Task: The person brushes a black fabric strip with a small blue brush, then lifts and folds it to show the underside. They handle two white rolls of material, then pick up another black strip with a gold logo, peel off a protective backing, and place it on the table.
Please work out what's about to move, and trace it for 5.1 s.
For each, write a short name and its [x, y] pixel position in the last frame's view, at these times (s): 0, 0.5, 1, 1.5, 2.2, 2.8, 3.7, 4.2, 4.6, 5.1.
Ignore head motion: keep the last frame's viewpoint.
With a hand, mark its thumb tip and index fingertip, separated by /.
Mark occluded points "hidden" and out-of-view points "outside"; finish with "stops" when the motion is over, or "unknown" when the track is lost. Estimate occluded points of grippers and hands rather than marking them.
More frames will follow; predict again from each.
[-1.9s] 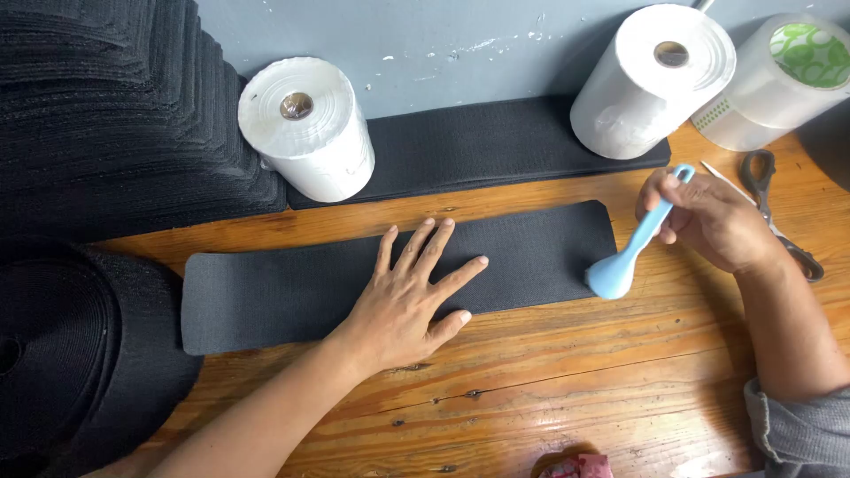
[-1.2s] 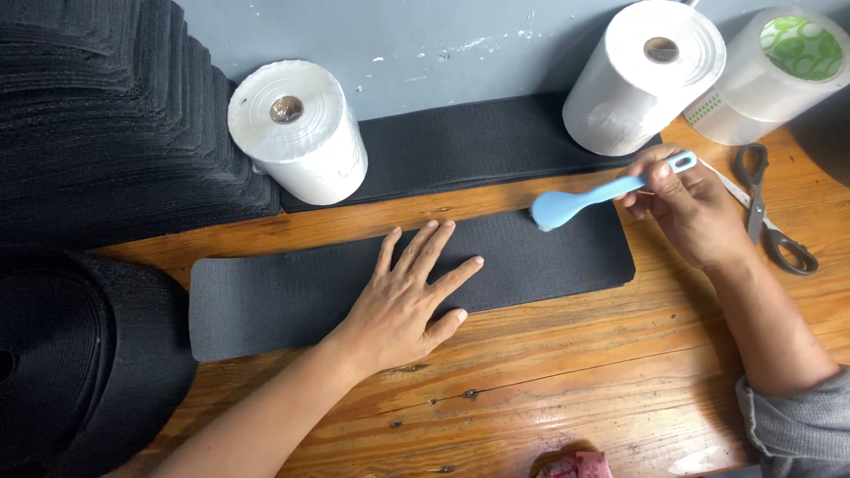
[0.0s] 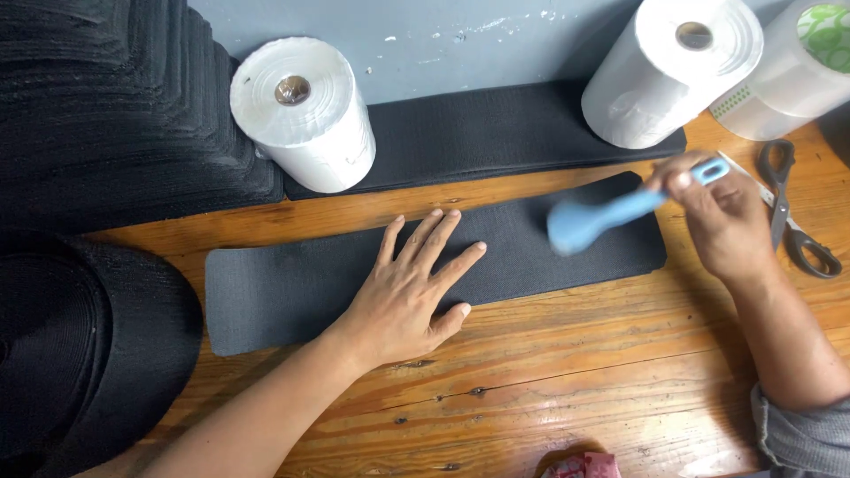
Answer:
small blue brush: [627, 208] [628, 206] [691, 172] [686, 160] [714, 204] [696, 206] [697, 161] [696, 155] [667, 173] [610, 225]
right hand: [674, 175]/[658, 185] [669, 184]/[656, 186] [736, 142]/[724, 157] [738, 127]/[717, 142] [743, 148]/[723, 177] [722, 153]/[705, 184] [756, 123]/[729, 137] [747, 126]/[731, 135] [708, 139]/[692, 158] [641, 199]/[618, 214]

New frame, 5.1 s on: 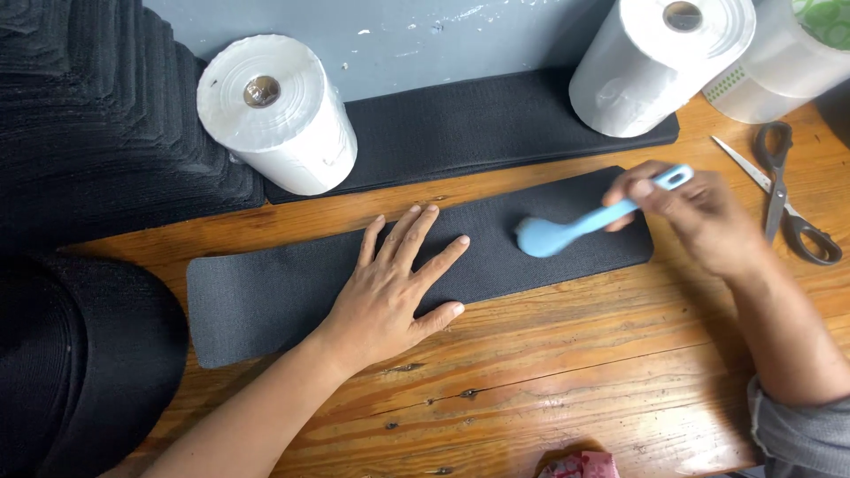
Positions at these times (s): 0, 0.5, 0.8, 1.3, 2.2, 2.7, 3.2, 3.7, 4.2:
small blue brush: [603, 216] [632, 237] [687, 145] [699, 145] [591, 187] [573, 254] [593, 240] [625, 232] [693, 164]
right hand: [633, 188]/[611, 205] [638, 193]/[629, 222] [740, 104]/[707, 128] [755, 99]/[715, 127] [625, 169]/[602, 172] [593, 218]/[575, 239] [616, 199]/[596, 225] [638, 183]/[622, 217] [744, 105]/[705, 153]

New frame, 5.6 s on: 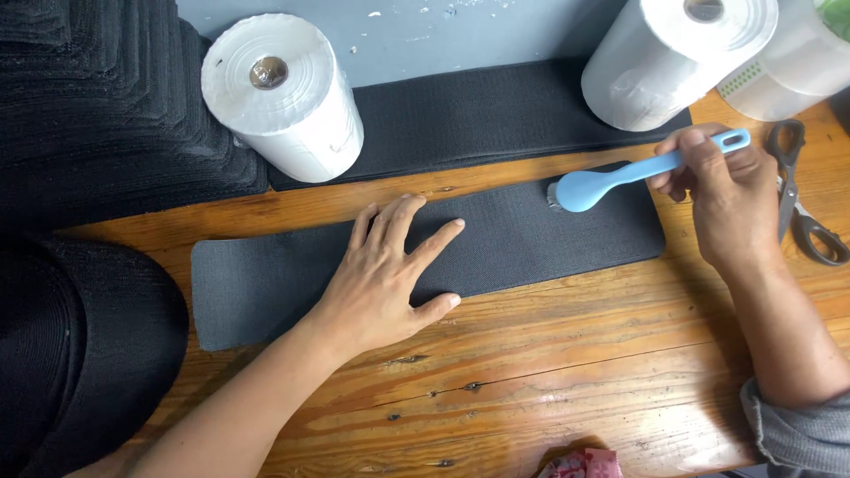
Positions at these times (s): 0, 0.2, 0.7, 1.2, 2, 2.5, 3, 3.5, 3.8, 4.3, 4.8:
small blue brush: [641, 170] [574, 218] [641, 203] [631, 168] [545, 211] [716, 140] [622, 181] [666, 167] [583, 205] [619, 182] [660, 168]
black fabric strip: [428, 255] [428, 254] [433, 254] [436, 252] [435, 255] [434, 255] [436, 255] [456, 252] [463, 253] [477, 248] [484, 247]
left hand: [455, 298]/[458, 223] [458, 296]/[461, 223] [468, 299]/[462, 232] [457, 296]/[466, 235] [457, 296]/[464, 235] [458, 297]/[465, 234] [459, 296]/[466, 235] [466, 309]/[477, 241] [466, 309]/[485, 247] [460, 304]/[475, 243] [451, 302]/[466, 234]
right hand: [690, 128]/[660, 157] [608, 192]/[583, 210] [672, 161]/[657, 179] [680, 133]/[644, 156] [580, 206]/[551, 201] [764, 103]/[726, 124] [661, 148]/[631, 170] [706, 127]/[674, 153] [616, 179]/[591, 193] [662, 152]/[636, 173] [697, 128]/[669, 154]

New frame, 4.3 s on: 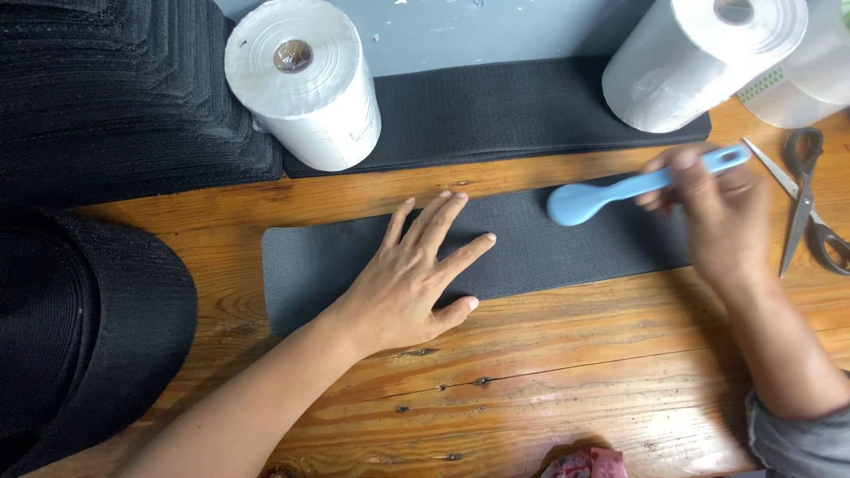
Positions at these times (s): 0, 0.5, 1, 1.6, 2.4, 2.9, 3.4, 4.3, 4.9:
small blue brush: [640, 183] [681, 172] [677, 163] [696, 193] [676, 171] [681, 156] [657, 173] [552, 178] [556, 179]
black fabric strip: [494, 244] [501, 244] [517, 238] [526, 235] [539, 233] [546, 232] [559, 233] [550, 235] [550, 235]
left hand: [474, 300]/[492, 239] [465, 298]/[484, 229] [476, 295]/[482, 236] [463, 295]/[474, 227] [475, 292]/[466, 232] [463, 297]/[473, 232] [461, 297]/[469, 232] [466, 299]/[465, 226] [467, 297]/[471, 224]
right hand: [687, 154]/[657, 175] [722, 132]/[691, 157] [729, 125]/[691, 146] [731, 143]/[710, 169] [725, 126]/[689, 155] [734, 118]/[697, 139] [703, 137]/[669, 159] [587, 144]/[564, 163] [596, 143]/[569, 166]

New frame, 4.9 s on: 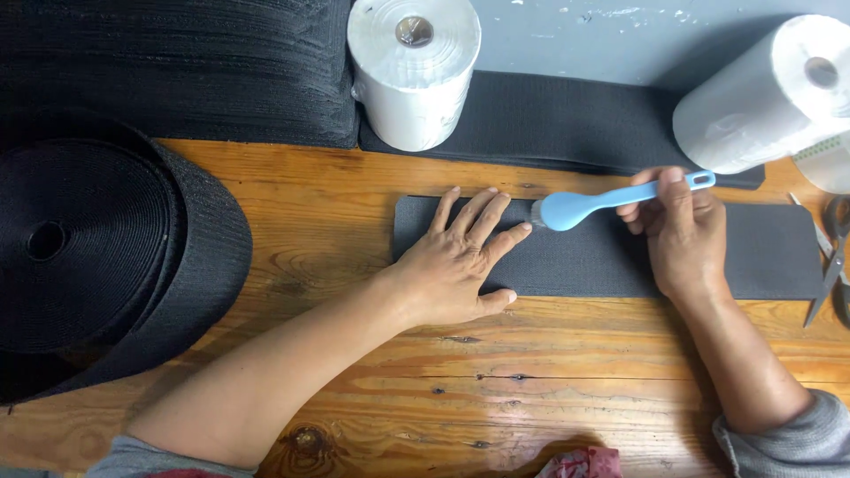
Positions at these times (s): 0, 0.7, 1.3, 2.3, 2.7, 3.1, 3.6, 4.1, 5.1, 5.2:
small blue brush: [620, 197] [610, 210] [643, 195] [491, 194] [456, 197] [464, 198] [466, 197] [538, 216] [471, 197] [457, 206]
black fabric strip: [606, 248] [607, 249] [635, 255] [602, 254] stops
left hand: [512, 295]/[527, 226] [513, 293]/[528, 225] [460, 298]/[468, 199] [424, 321]/[419, 179] [427, 325]/[419, 178] [423, 326]/[422, 182] [425, 326]/[424, 184] [427, 321]/[427, 188] [425, 306]/[426, 189] [424, 308]/[426, 189]
right hand: [670, 169]/[635, 187] [657, 190]/[629, 210] [692, 168]/[653, 179] [521, 166]/[494, 183] [478, 170]/[455, 183] [491, 172]/[467, 184] [495, 173]/[468, 183] [568, 181]/[545, 202] [494, 177]/[472, 182] [482, 187]/[460, 194]

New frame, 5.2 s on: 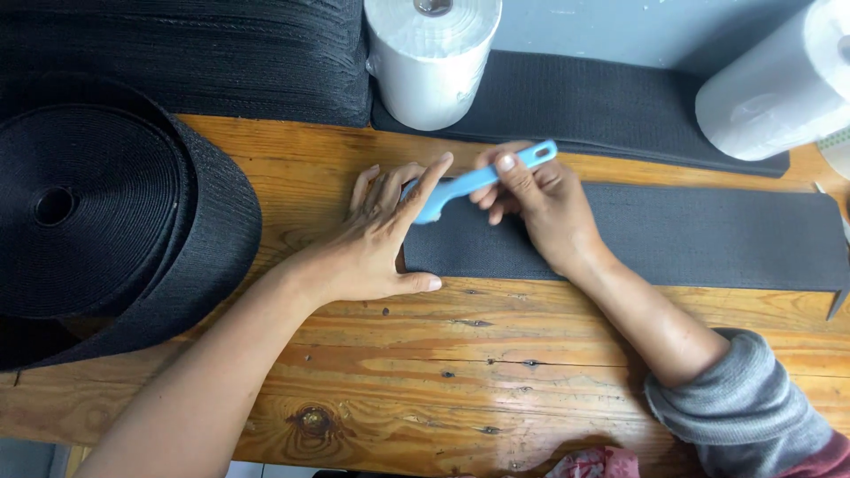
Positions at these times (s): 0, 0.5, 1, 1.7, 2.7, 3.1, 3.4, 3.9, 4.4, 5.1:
small blue brush: [475, 181] [508, 178] [620, 167] [610, 196] [702, 206] [640, 207] [711, 167] [715, 187] [712, 213] [674, 217]
black fabric strip: [624, 234] [623, 233] [622, 232] [626, 230] [627, 227] [617, 222] [615, 222] [615, 220] [617, 220] [599, 225]
left hand: [437, 288]/[444, 162] [436, 289]/[444, 163] [434, 287]/[455, 198] [434, 286]/[456, 202] [422, 278]/[452, 194] [426, 270]/[452, 193] [418, 265]/[448, 196] [420, 261]/[445, 208] [428, 239]/[435, 238] [436, 243]/[443, 225]
right hand: [503, 160]/[478, 169] [540, 144]/[513, 163] [668, 133]/[631, 155] [646, 163]/[617, 183] [739, 164]/[713, 186] [678, 182]/[644, 195] [769, 135]/[724, 157] [758, 146]/[724, 173] [736, 162]/[716, 194] [700, 176]/[676, 205]

